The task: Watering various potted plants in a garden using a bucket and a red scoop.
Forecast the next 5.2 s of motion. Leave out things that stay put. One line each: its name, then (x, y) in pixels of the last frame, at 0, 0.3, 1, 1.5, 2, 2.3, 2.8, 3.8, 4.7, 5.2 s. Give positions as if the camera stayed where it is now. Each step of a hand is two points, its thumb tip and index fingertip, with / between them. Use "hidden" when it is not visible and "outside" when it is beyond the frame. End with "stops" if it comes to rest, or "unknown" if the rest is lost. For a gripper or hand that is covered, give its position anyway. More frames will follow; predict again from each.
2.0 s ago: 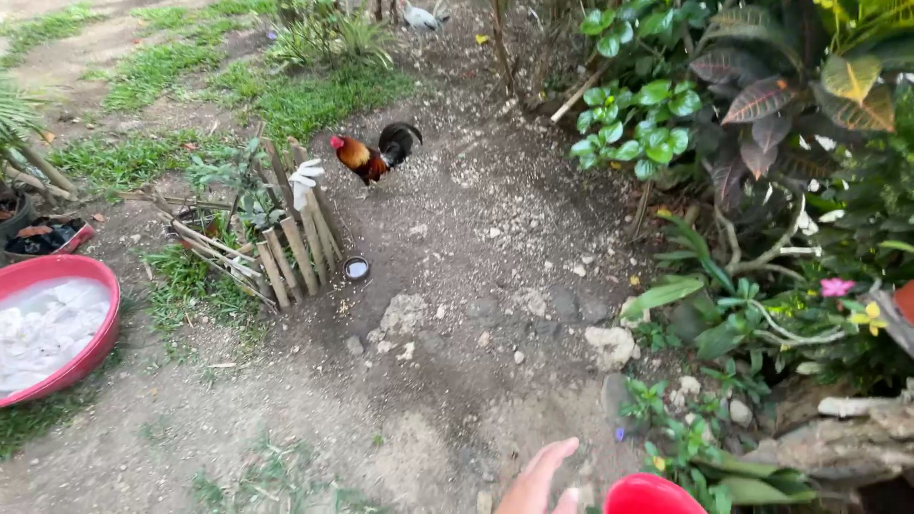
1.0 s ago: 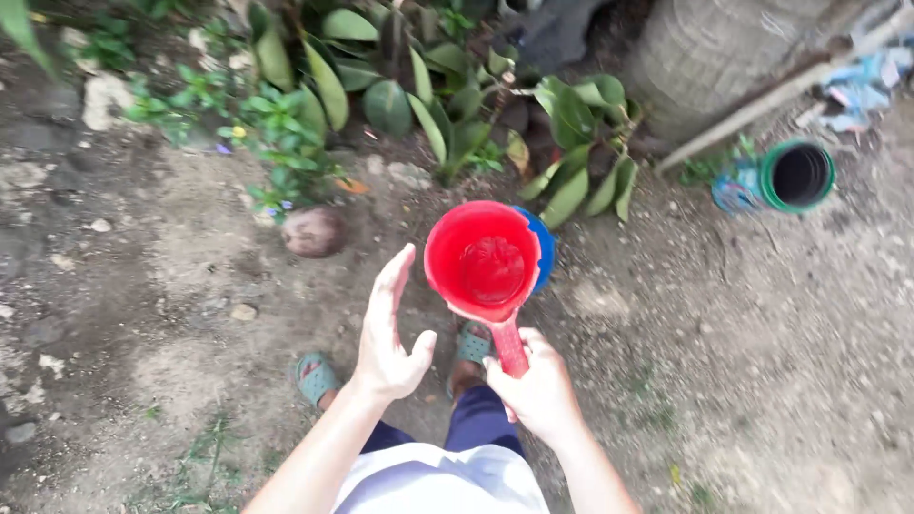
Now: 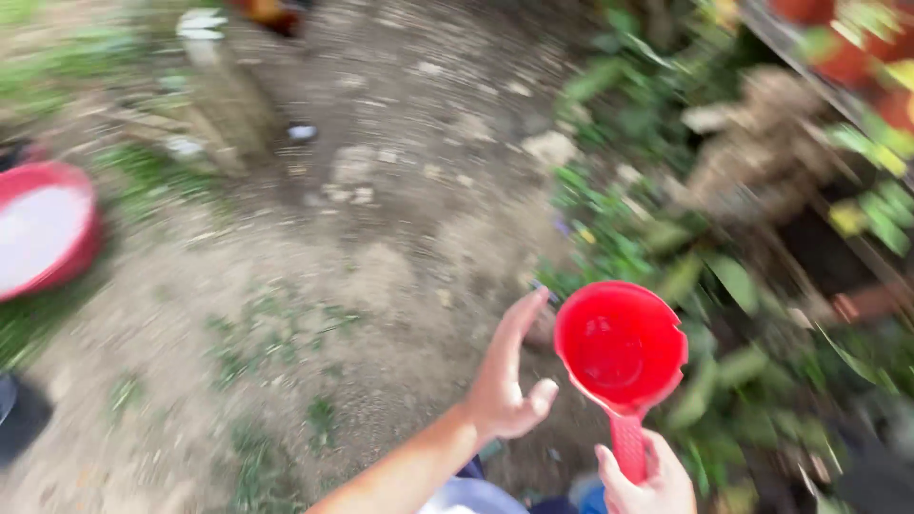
red plastic scoop: (621, 354) (526, 324) (718, 505) outside outside outside outside outside outside outside
blue plastic bucket: (593, 500) (593, 500) (593, 500) (593, 500) (593, 500) (593, 500) outside outside outside outside
left hand: (551, 383)/(531, 295) (469, 489)/(408, 399) outside/(679, 462) outside outside outside/(625, 512) outside/(621, 512) outside outside outside
right hand: (593, 450)/(612, 434) (552, 437)/(562, 410) outside outside outside outside outside outside outside outside

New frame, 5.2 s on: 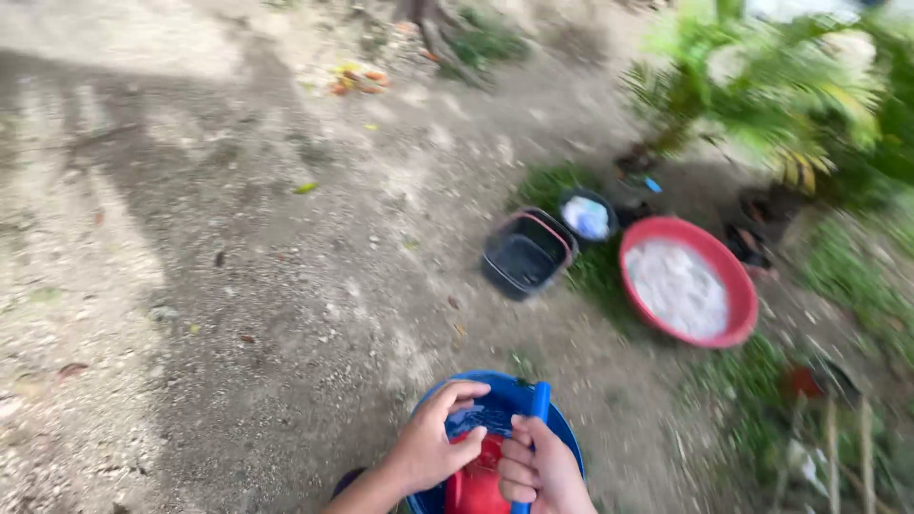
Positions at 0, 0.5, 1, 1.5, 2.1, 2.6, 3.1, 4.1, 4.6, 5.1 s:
red plastic scoop: (476, 483) (482, 252) (489, 104) (511, 39) (558, 17) (605, 23) (650, 17) (730, 7) outside (864, 12)
blue plastic bucket: (493, 445) (487, 213) (494, 62) (515, 2) outside outside outside outside outside outside
left hand: (478, 433)/(482, 391) (473, 178)/(474, 158) (486, 33)/(490, 26) outside outside outside outside outside outside outside
right hand: (519, 422)/(532, 446) (501, 202)/(510, 210) (508, 45)/(514, 50) outside outside outside unknown

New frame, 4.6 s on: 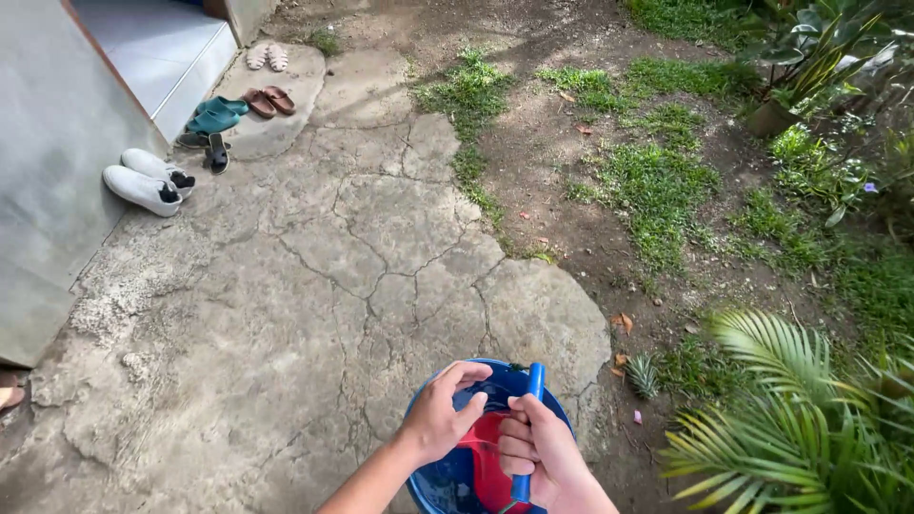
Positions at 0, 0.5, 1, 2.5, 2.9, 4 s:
red plastic scoop: (488, 457) (526, 239) (567, 109) outside outside outside
blue plastic bucket: (488, 443) (527, 221) (570, 96) outside outside outside
left hand: (480, 397)/(485, 372) (521, 195)/(525, 186) (578, 72)/(586, 68) outside outside outside
right hand: (514, 398)/(530, 419) (542, 201)/(552, 210) (595, 83)/(598, 87) outside outside outside

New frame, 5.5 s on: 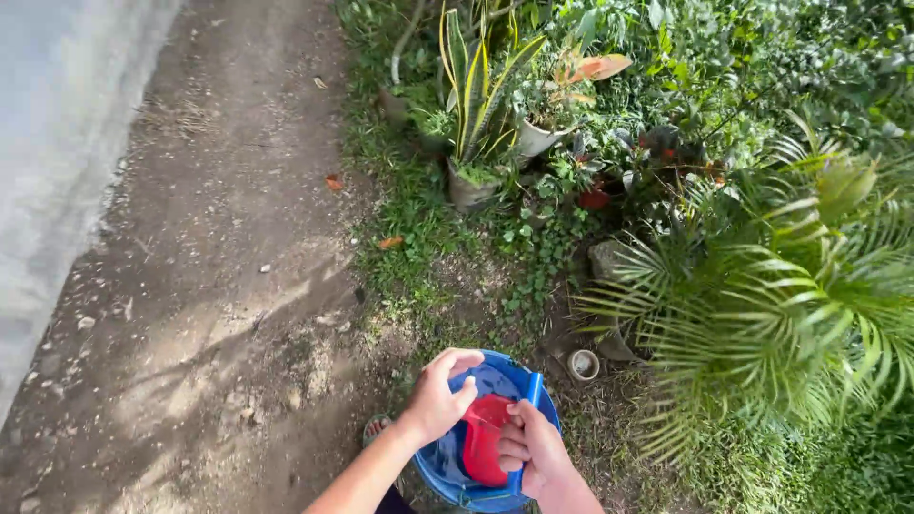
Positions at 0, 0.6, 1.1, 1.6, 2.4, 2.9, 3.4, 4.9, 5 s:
red plastic scoop: (487, 440) (491, 297) (492, 242) (493, 246) (490, 272) (484, 254) (544, 191) (604, 2) (603, 2)
blue plastic bucket: (486, 431) (484, 285) (488, 235) (488, 252) stops
left hand: (479, 382)/(485, 359) (485, 244)/(490, 235) (481, 226)/(483, 221) (475, 253)/(477, 250) (462, 242)/(463, 239) (465, 245)/(465, 242) (514, 208)/(516, 200) (530, 33)/(538, 39) (531, 31)/(540, 37)
right hand: (515, 408)/(528, 423) (493, 292)/(495, 302) (495, 246)/(498, 251) (509, 276)/(508, 281) (473, 283)/(464, 282) (474, 283)/(474, 293) (532, 238)/(528, 244) (603, 42)/(610, 55) (604, 41)/(611, 54)

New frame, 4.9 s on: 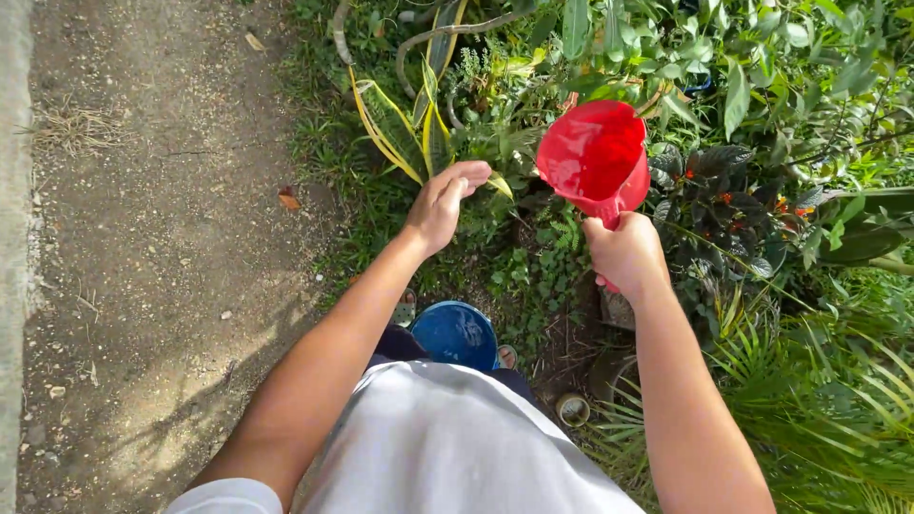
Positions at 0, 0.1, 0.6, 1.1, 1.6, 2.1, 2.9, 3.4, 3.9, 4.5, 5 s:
red plastic scoop: (594, 160) (593, 157) (602, 161) (612, 171) (700, 240) (770, 285) (783, 285) (789, 258) (795, 170) (822, 84) (847, 7)
left hand: (462, 176)/(484, 166) (463, 174)/(486, 163) (471, 170)/(496, 160) (500, 182)/(518, 168) (601, 201)/(617, 192) (664, 230)/(670, 227) (657, 217)/(660, 219) (669, 212)/(672, 210) (670, 128)/(679, 119) (702, 44)/(715, 41) (704, 21)/(710, 15)
right hand: (587, 222)/(596, 249) (588, 219)/(598, 247) (596, 225)/(607, 251) (611, 236)/(614, 259) (688, 306)/(681, 321) (736, 342)/(733, 364) (743, 337)/(746, 352) (764, 315)/(762, 335) (780, 238)/(780, 266) (803, 163)/(809, 177) (820, 103)/(849, 107)

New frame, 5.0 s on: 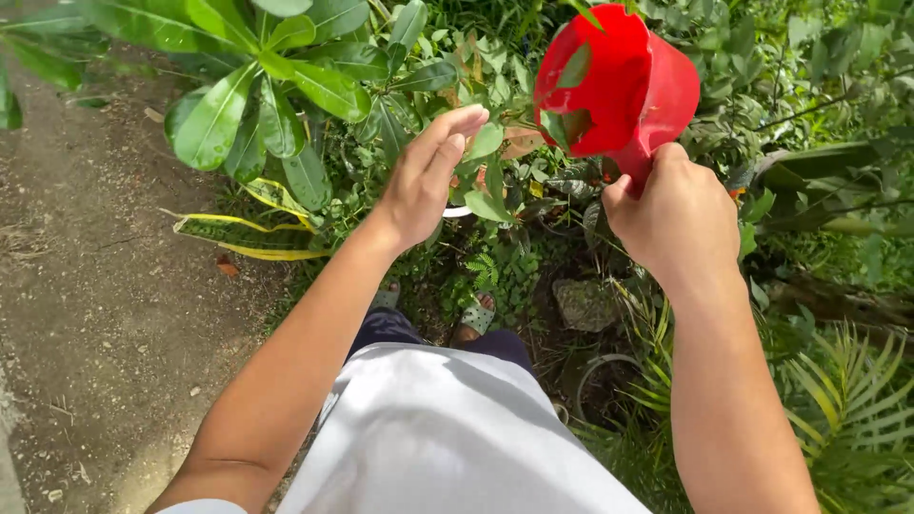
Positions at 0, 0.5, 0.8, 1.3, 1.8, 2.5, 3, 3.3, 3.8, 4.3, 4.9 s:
red plastic scoop: (614, 89) (619, 69) (622, 66) (621, 46) (620, 145) (567, 455) (464, 486) (425, 457) (421, 391) (409, 381) (420, 471)
left hand: (458, 134)/(480, 109) (474, 104)/(501, 85) (487, 103)/(513, 84) (494, 95)/(521, 75) (518, 135)/(553, 115) (503, 416)/(542, 408) (434, 502)/(459, 479) (391, 460)/(405, 441) (392, 391)/(397, 377) (380, 392)/(388, 379) (393, 467)/(409, 446)
right hand: (624, 185)/(656, 185) (623, 167)/(659, 165) (621, 164)/(660, 163) (621, 154)/(657, 150) (615, 249)/(617, 258) (496, 512)/outside outside (408, 508)/(414, 510) (401, 410)/(407, 415) (388, 400)/(383, 413) outside

